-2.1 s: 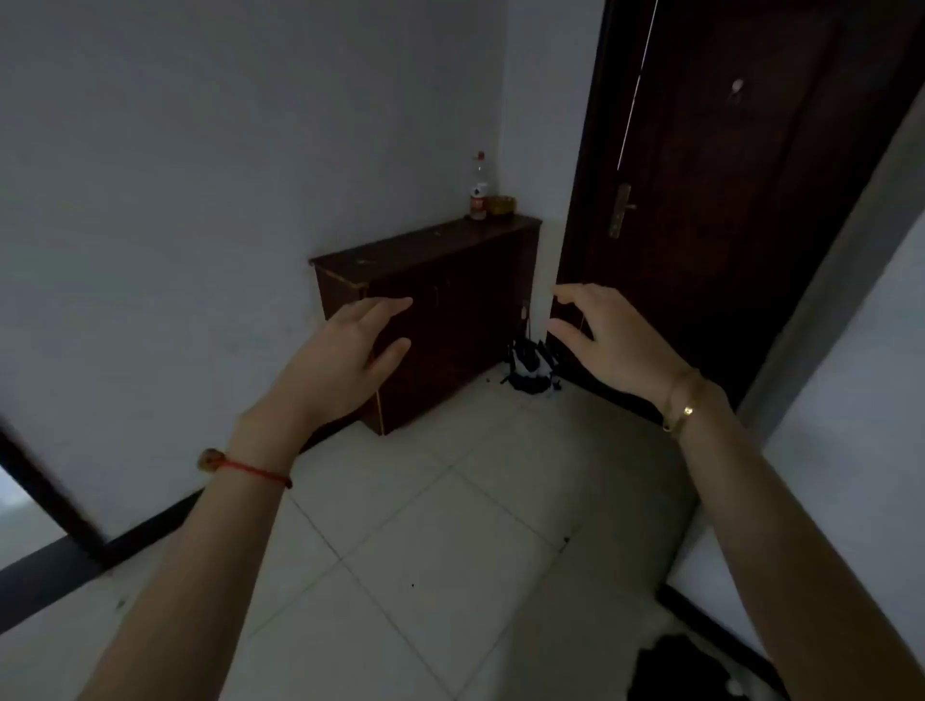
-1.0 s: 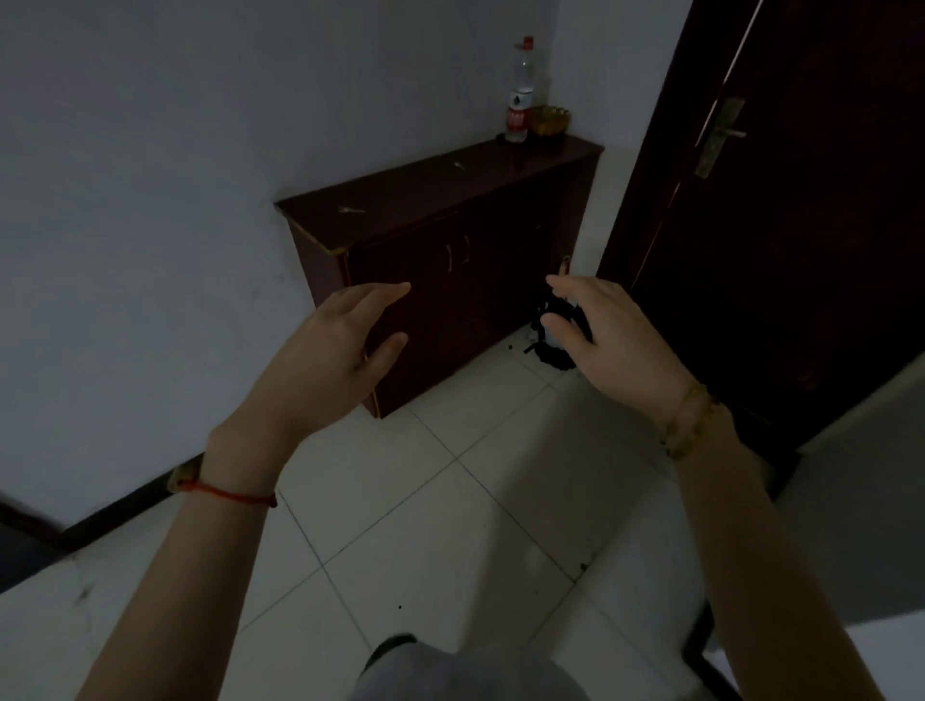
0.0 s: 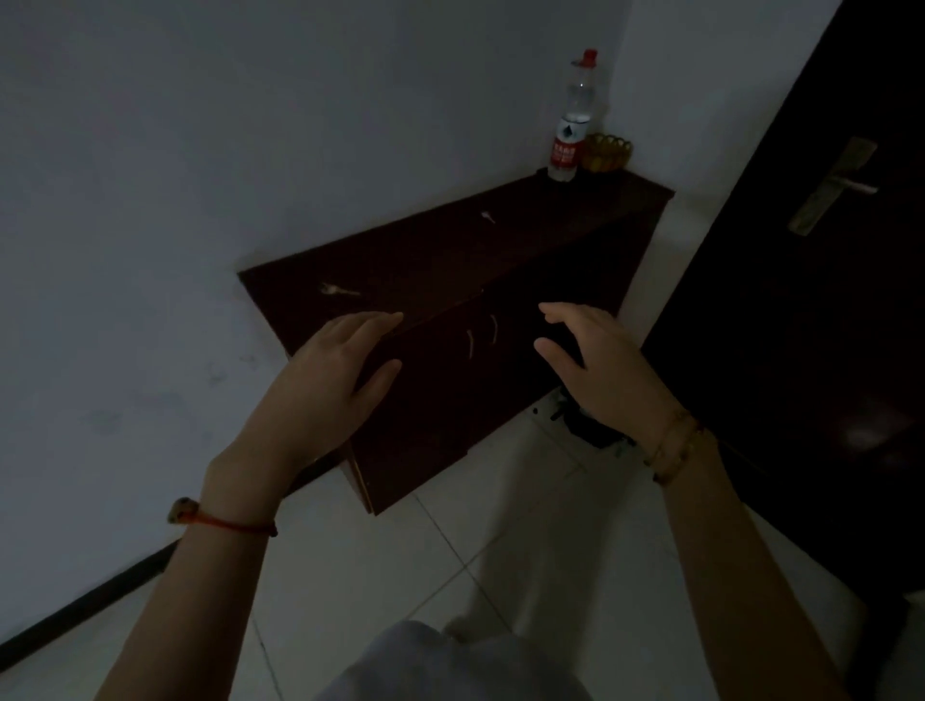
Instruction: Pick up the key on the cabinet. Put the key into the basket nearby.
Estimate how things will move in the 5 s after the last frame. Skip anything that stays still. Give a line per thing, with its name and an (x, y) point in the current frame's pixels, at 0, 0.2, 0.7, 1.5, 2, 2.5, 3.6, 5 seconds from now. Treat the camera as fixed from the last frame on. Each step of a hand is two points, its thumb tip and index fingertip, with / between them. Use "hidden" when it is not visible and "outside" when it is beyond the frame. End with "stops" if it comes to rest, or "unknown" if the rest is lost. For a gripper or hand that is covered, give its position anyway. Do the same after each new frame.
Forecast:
brass key: (338, 290) (338, 290) (338, 290) (338, 290) (338, 290) (337, 289) (334, 254) (493, 218)
left hand: (398, 364)/(401, 313) (390, 332)/(392, 291) (364, 268)/(356, 244) (343, 251)/(327, 235) (324, 276)/(320, 272) (326, 287)/(322, 284) (338, 267)/(333, 267) (492, 227)/(492, 224)
right hand: (541, 339)/(542, 306) (512, 320)/(513, 293) (450, 248)/(447, 233) (394, 216)/(382, 209) (337, 251)/(329, 248) (323, 281)/(319, 278) (337, 242)/(334, 243) (503, 210)/(500, 210)

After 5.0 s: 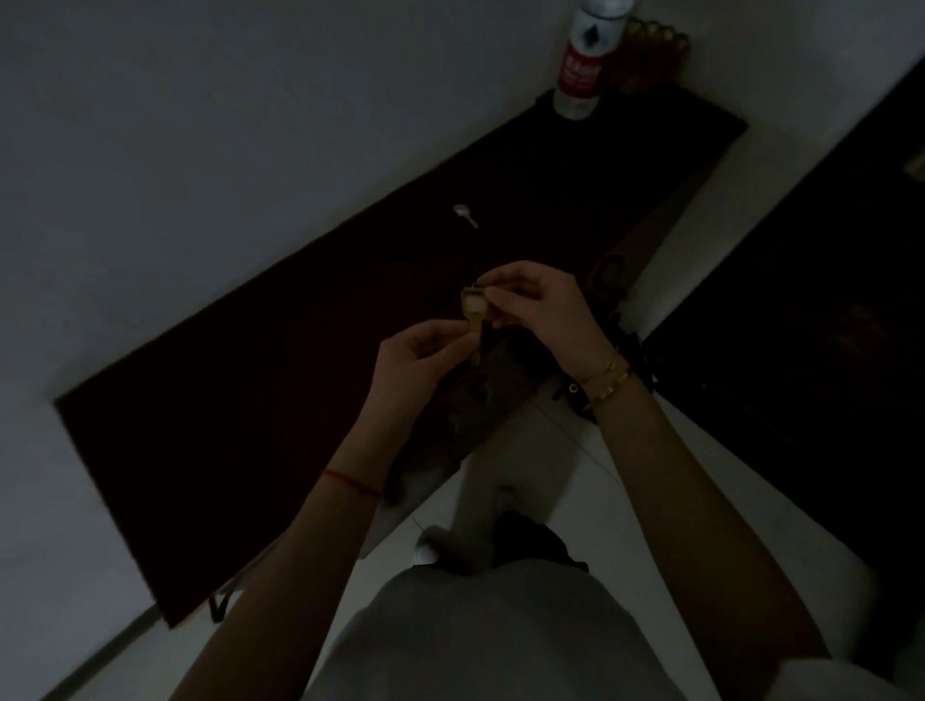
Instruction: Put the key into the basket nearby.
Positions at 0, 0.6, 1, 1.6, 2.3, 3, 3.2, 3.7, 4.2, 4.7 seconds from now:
brass key: (476, 317) (659, 250) (743, 203) (722, 100) (676, 38) (629, 49) (625, 55) (631, 69) (631, 69) hidden
left hand: (474, 340)/(476, 329) (671, 268)/(666, 260) (763, 214)/(754, 213) (736, 106)/(729, 100) (692, 43)/(682, 35) (643, 40)/(642, 40) (638, 39)/(639, 40) (640, 38)/(638, 37) (656, 40)/(656, 32) (640, 77)/(640, 59)
right hand: (493, 293)/(487, 284) (687, 227)/(675, 225) (772, 178)/(759, 176) (746, 73)/(737, 73) (692, 19)/(687, 18) (635, 37)/(631, 37) (628, 45)/(625, 45) (639, 37)/(634, 43) (686, 33)/(680, 26) (685, 40)/(674, 32)

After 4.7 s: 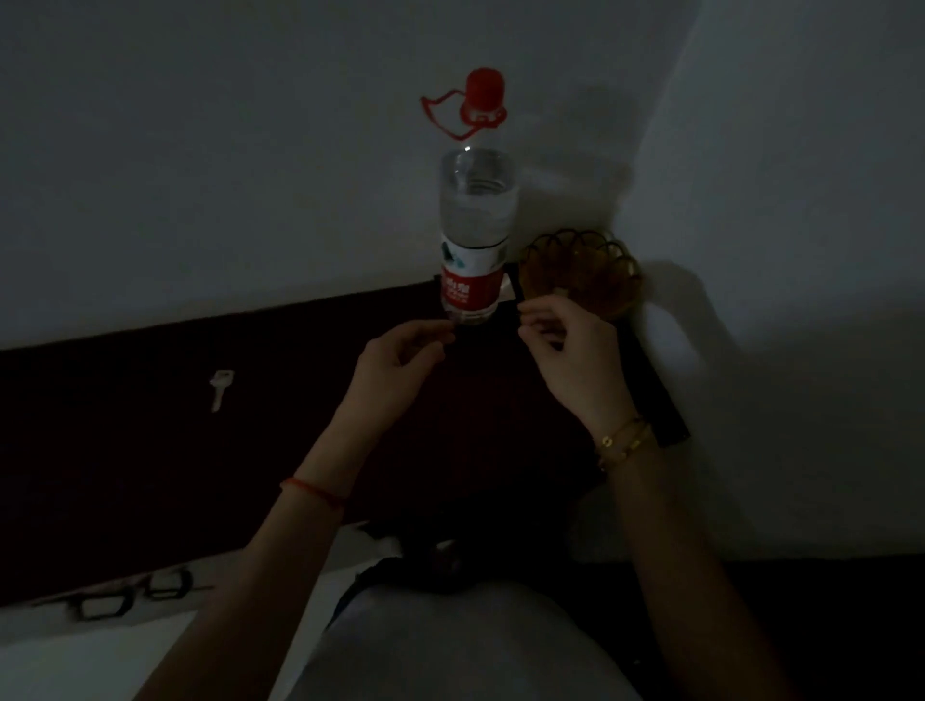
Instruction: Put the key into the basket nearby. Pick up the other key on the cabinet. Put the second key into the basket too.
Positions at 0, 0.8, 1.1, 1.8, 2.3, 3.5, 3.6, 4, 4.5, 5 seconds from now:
silver key: (220, 387) (220, 387) (220, 387) (223, 388) (223, 383) (276, 392) (297, 396) (421, 393) (574, 328) (594, 270)
left hand: (437, 347)/(452, 323) (109, 427)/(116, 390) (115, 424)/(118, 396) (202, 403)/(201, 388) (213, 387)/(217, 374) (259, 409)/(268, 406) (279, 412)/(289, 409) (406, 408)/(414, 406) (566, 343)/(572, 339) (583, 280)/(592, 277)
right hand: (525, 327)/(521, 308) (226, 372)/(221, 355) (206, 372)/(208, 358) (225, 377)/(219, 371) (214, 358)/(215, 354) (288, 378)/(297, 371) (309, 383)/(318, 377) (435, 381)/(439, 374) (589, 314)/(585, 314) (599, 255)/(601, 259)

